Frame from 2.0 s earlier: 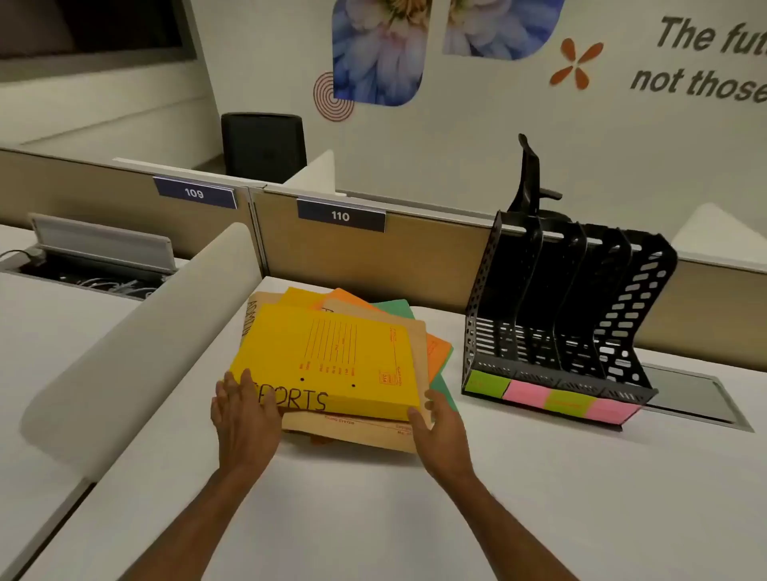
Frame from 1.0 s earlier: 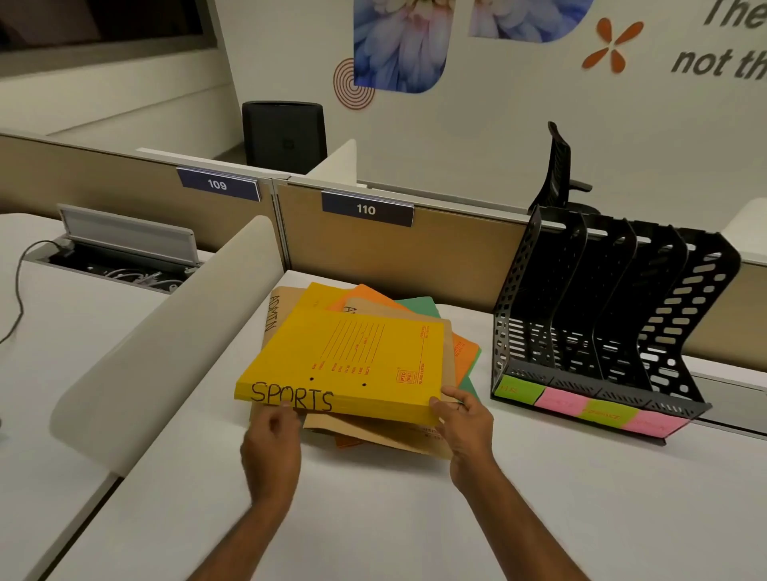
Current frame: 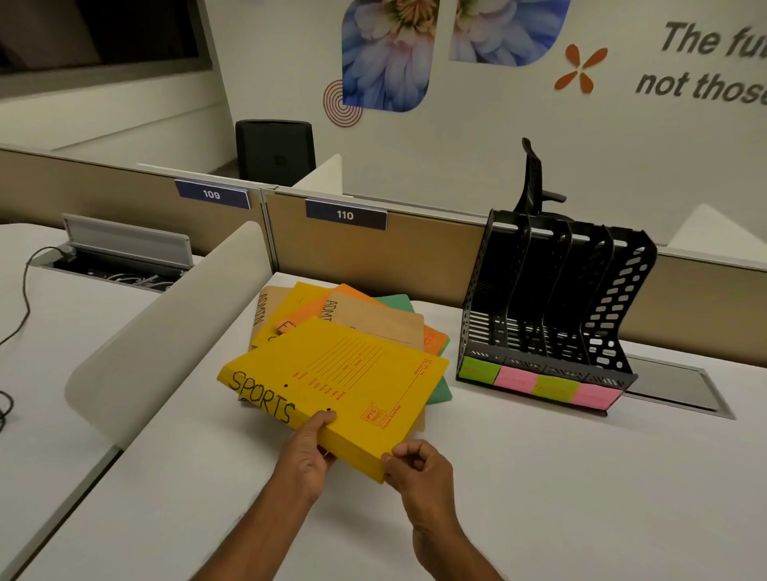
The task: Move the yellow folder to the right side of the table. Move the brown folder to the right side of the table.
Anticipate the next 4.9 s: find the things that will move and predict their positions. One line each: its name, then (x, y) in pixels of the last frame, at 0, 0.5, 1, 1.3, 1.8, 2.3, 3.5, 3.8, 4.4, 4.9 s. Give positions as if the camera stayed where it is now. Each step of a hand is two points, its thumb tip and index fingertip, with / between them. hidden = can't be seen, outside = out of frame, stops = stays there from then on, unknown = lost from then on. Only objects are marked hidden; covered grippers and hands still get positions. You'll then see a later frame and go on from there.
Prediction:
yellow SPORTS folder: (338, 383) (361, 409) (450, 460) (502, 494) (587, 531) outside outside (760, 571) stops
left hand: (337, 417)/(329, 413) (358, 464)/(340, 436) (441, 546)/(424, 504) (487, 567)/(467, 519) outside/(564, 565) outside outside outside/(650, 543) (421, 445)/(396, 404) (335, 399)/(312, 371)
right hand: (384, 460)/(391, 457) (482, 481)/(488, 489) (606, 506)/(612, 489) (623, 544)/(616, 534) outside outside outside outside (521, 485)/(533, 457) (430, 440)/(445, 410)

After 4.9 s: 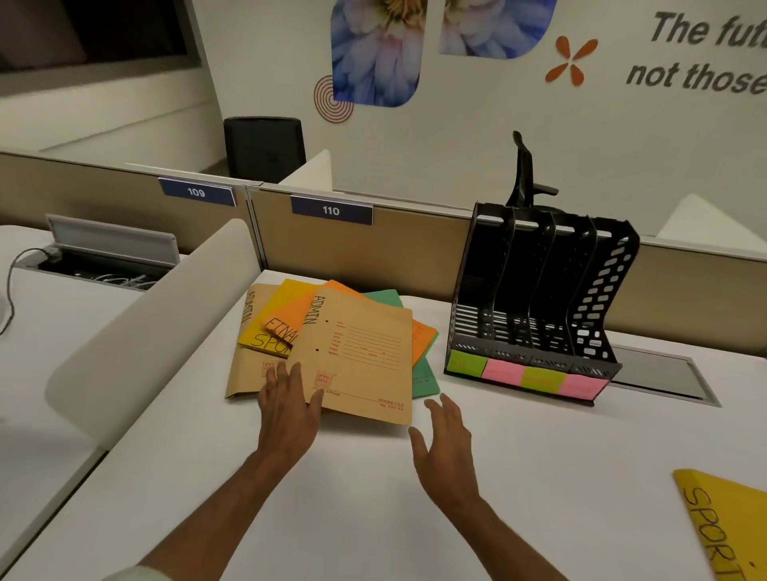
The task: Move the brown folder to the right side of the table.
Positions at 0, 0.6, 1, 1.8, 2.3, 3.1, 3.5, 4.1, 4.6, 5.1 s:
brown ADMIN folder: (356, 352) (352, 349) (356, 352) (373, 403) (441, 484) (572, 548) (589, 558) (609, 562) (619, 563) (642, 542)
left hand: (318, 390)/(295, 364) (297, 374)/(278, 363) (299, 380)/(292, 369) (300, 484)/(302, 457) outside/(380, 554) outside outside outside outside (495, 515)/(473, 492)
right hand: (411, 428)/(426, 399) (397, 402)/(413, 388) (401, 401)/(412, 391) (429, 439)/(437, 427) (525, 531)/(530, 504) outside outside outside outside (593, 544)/(603, 512)

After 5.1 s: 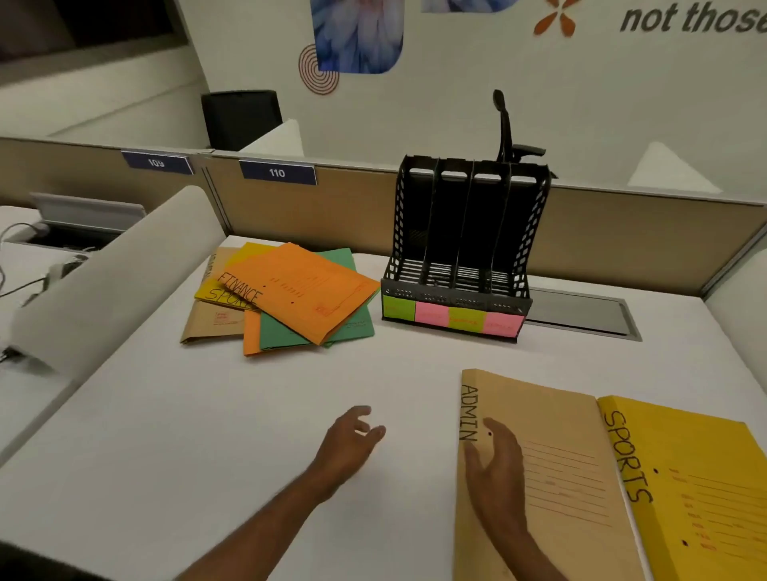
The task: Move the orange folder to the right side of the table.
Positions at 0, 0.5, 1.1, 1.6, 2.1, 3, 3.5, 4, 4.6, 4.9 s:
orange FINANCE folder: (300, 290) (300, 290) (302, 292) (300, 292) (299, 311) (319, 390) (365, 458) (379, 451) (385, 446) (400, 437)
left hand: (384, 425)/(374, 410) (295, 340)/(284, 330) (287, 325)/(282, 316) (285, 322)/(278, 318) (275, 319)/(269, 316) (261, 416)/(263, 405) (299, 479)/(304, 464) (311, 462)/(312, 449) (311, 448)/(299, 428) (287, 395)/(282, 383)
right hand: (469, 447)/(483, 422) (338, 357)/(350, 341) (312, 335)/(319, 326) (307, 334)/(308, 325) (278, 352)/(280, 343) (379, 400)/(396, 387) (428, 471)/(437, 457) (430, 468)/(447, 451) (415, 464)/(440, 444) (381, 421)/(401, 401)

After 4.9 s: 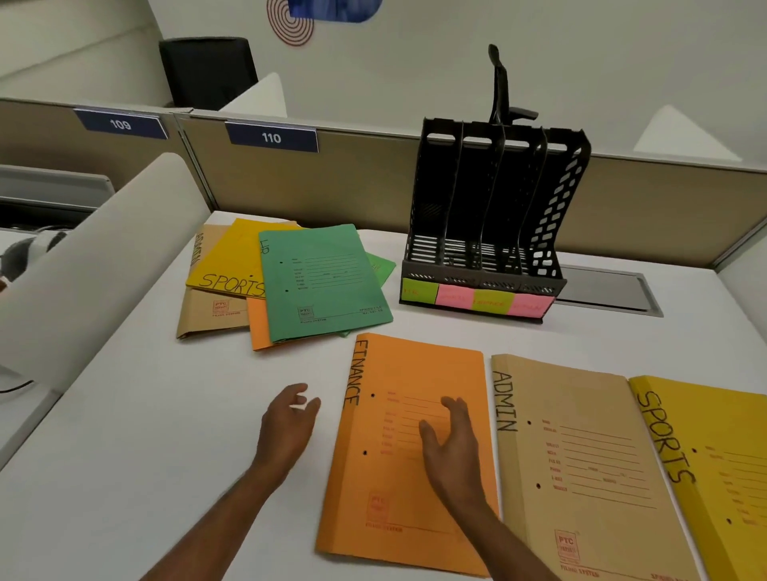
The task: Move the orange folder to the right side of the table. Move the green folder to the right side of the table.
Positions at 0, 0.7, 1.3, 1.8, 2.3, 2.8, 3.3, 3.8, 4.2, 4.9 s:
green HR folder: (322, 279) (319, 278) (321, 281) (310, 297) (319, 378) (310, 472) (269, 470) (269, 437) (272, 423) (274, 426)
left hand: (316, 397)/(306, 383) (283, 307)/(269, 300) (279, 316)/(281, 304) (242, 335)/(251, 322) (217, 441)/(235, 422) outside/(205, 549) (133, 566)/(152, 539) (144, 511)/(159, 493) (154, 485)/(162, 469) (168, 483)/(153, 476)
right hand: (425, 422)/(442, 397) (357, 332)/(372, 315) (353, 336)/(368, 321) (364, 326)/(380, 315) (377, 415)/(382, 398) (379, 527)/(383, 494) (323, 514)/(320, 482) (303, 488)/(316, 454) (304, 472)/(313, 438) (296, 471)/(319, 440)

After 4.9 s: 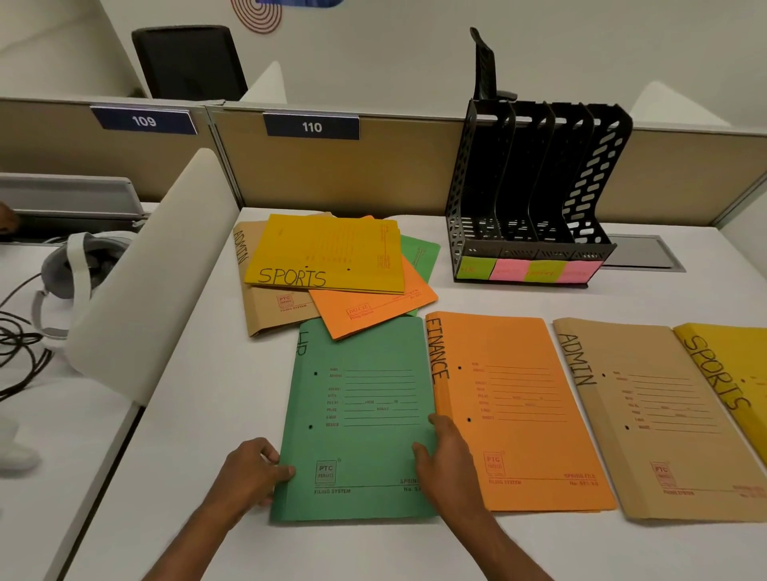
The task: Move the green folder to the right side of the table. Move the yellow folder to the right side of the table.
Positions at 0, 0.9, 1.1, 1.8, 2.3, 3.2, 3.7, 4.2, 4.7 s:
green HR folder: (362, 410) (347, 389) stops
yellow SPORTS folder: (328, 252) (328, 252) (328, 252) (323, 247) (319, 250) (479, 350) (583, 402) (673, 396) outside
left hand: (291, 473)/(274, 469) (285, 309)/(266, 291) (287, 300)/(266, 283) (284, 297)/(272, 279) (309, 279)/(312, 287) (427, 362)/(417, 335) (509, 372)/(506, 361) (601, 369)/(602, 358) (740, 378)/(734, 373)
right hand: (420, 442)/(431, 413) (391, 303)/(405, 292) (387, 291)/(406, 282) (386, 278)/(395, 276) (364, 299)/(369, 285) (574, 380)/(571, 365) (646, 433)/(641, 424) (706, 437)/(711, 437) outside

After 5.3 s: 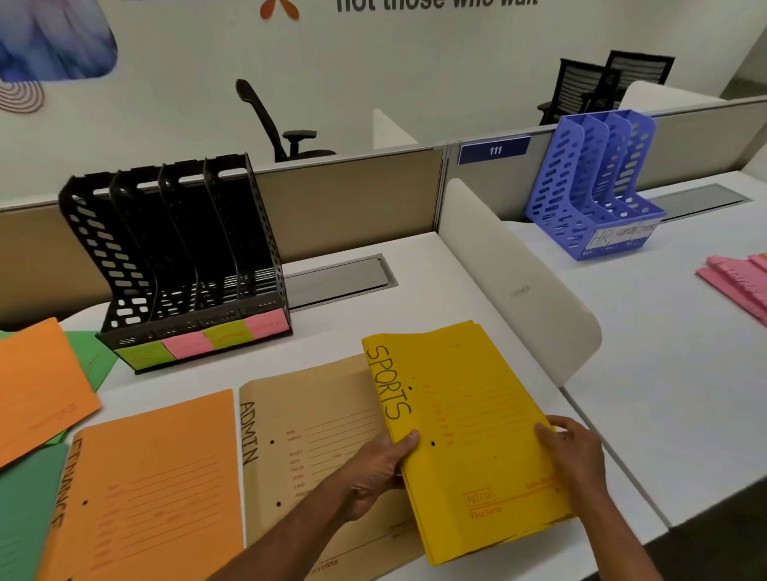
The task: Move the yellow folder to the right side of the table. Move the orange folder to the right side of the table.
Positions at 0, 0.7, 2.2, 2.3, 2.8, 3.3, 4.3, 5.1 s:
yellow SPORTS folder: (470, 425) (487, 409) (198, 555) stops
orange FINANCE folder: (30, 389) (30, 389) (30, 389) (30, 389) (30, 389) (30, 389) (25, 397) (86, 470)
left hand: (420, 433)/(429, 432) (430, 448)/(421, 465) (133, 511)/(105, 462) (90, 520)/(59, 472) outside outside outside outside
right hand: (539, 424)/(542, 419) (544, 412)/(552, 398) (201, 477)/(221, 442) (161, 488)/(186, 449) (29, 531)/(55, 485) outside/(9, 480) outside (70, 495)/(72, 473)

